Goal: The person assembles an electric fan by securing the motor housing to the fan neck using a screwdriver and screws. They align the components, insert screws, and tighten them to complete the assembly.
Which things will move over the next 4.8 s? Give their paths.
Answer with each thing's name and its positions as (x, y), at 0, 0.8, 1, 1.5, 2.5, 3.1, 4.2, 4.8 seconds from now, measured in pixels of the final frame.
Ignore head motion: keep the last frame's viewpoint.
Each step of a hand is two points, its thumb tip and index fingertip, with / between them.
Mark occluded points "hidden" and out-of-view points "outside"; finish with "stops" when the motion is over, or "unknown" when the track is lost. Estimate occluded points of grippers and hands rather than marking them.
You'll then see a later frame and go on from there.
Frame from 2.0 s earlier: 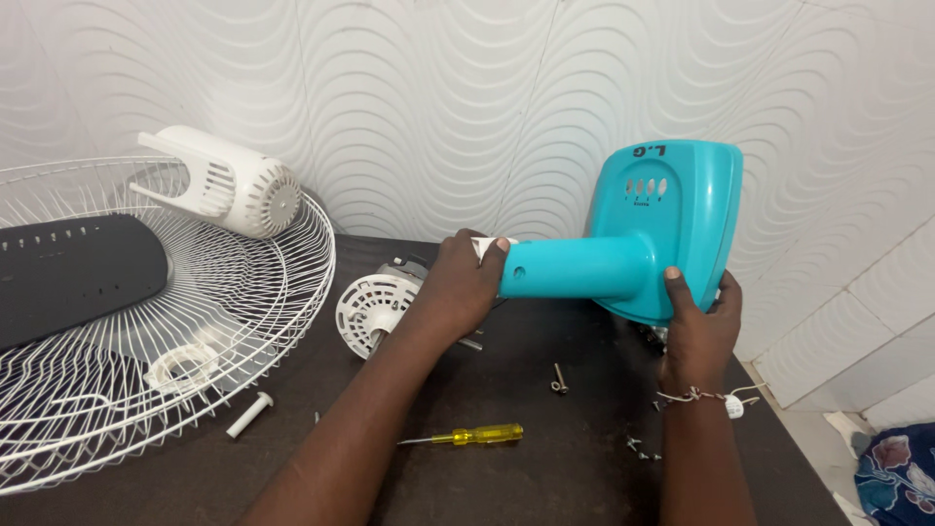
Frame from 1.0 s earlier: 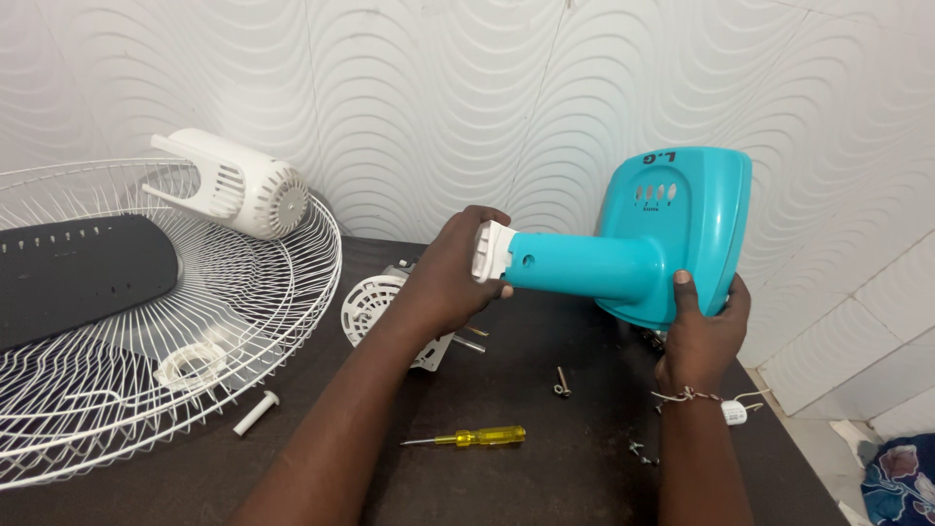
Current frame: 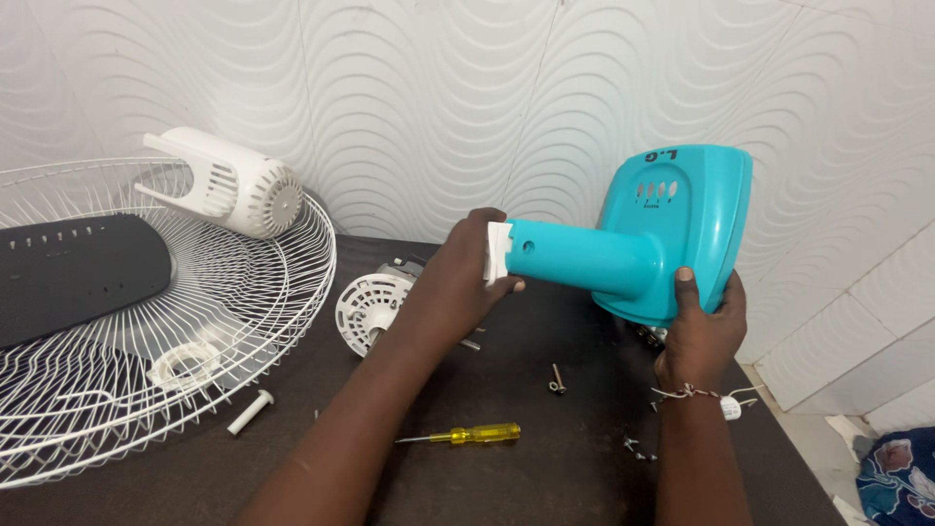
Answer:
left hand: (523, 284)/(502, 216) (511, 288)/(502, 226) (511, 290)/(501, 228) (523, 299)/(494, 232) (512, 292)/(496, 236) (511, 290)/(505, 212) (497, 268)/(491, 208) (513, 268)/(495, 203)

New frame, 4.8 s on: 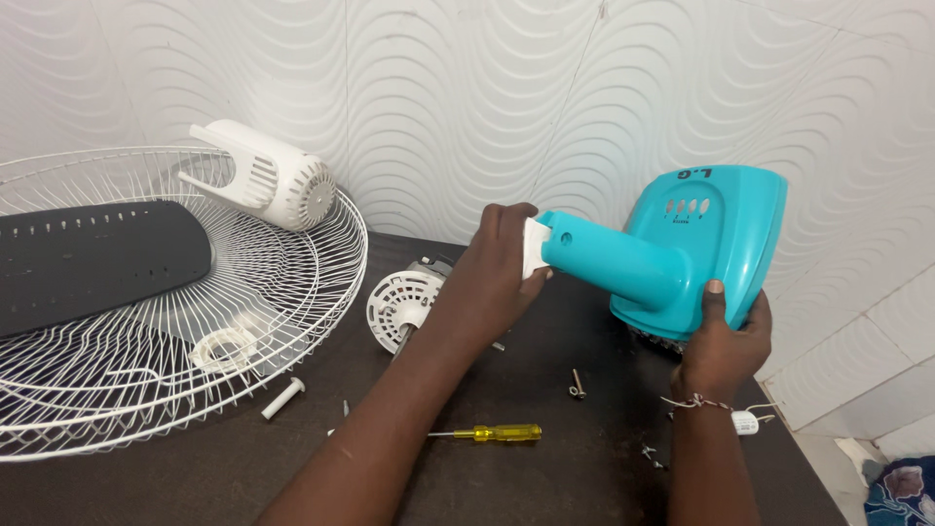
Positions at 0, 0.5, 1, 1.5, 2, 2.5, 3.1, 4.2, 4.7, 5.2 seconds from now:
white plastic neck joint: (533, 247) (523, 260) (525, 260) (524, 268) (522, 246) (517, 248) (512, 256) (505, 302) (513, 253) (512, 239)
left hand: (545, 275)/(532, 209) (533, 284)/(542, 215) (530, 283)/(540, 216) (535, 300)/(547, 208) (546, 275)/(526, 217) (546, 273)/(519, 220) (514, 286)/(515, 231) (510, 300)/(519, 246) (517, 241)/(506, 220) (511, 231)/(496, 207)

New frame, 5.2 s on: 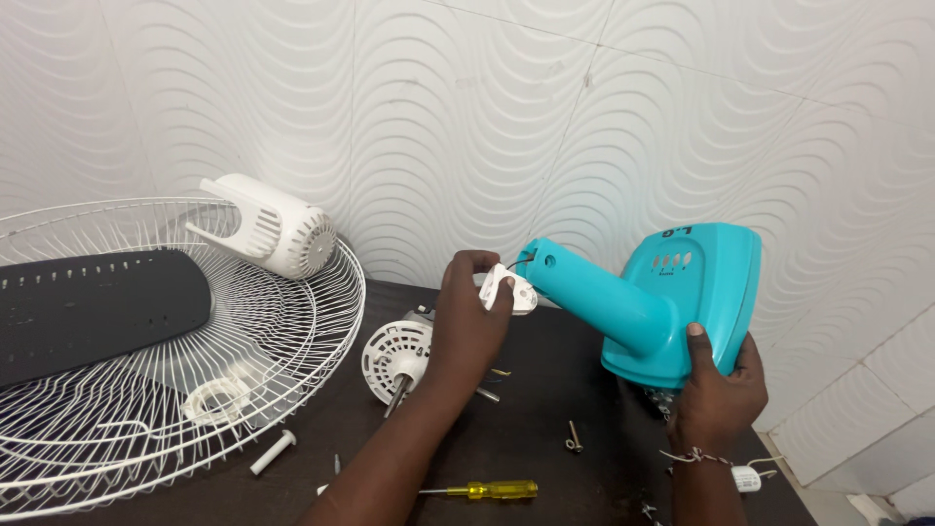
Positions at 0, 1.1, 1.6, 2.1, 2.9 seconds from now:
white plastic neck joint: (507, 289) (502, 286) (496, 290) (499, 286) (504, 313)
left hand: (505, 282)/(491, 258) (531, 282)/(493, 256) (507, 275)/(496, 261) (509, 277)/(501, 258) (520, 354)/(524, 267)

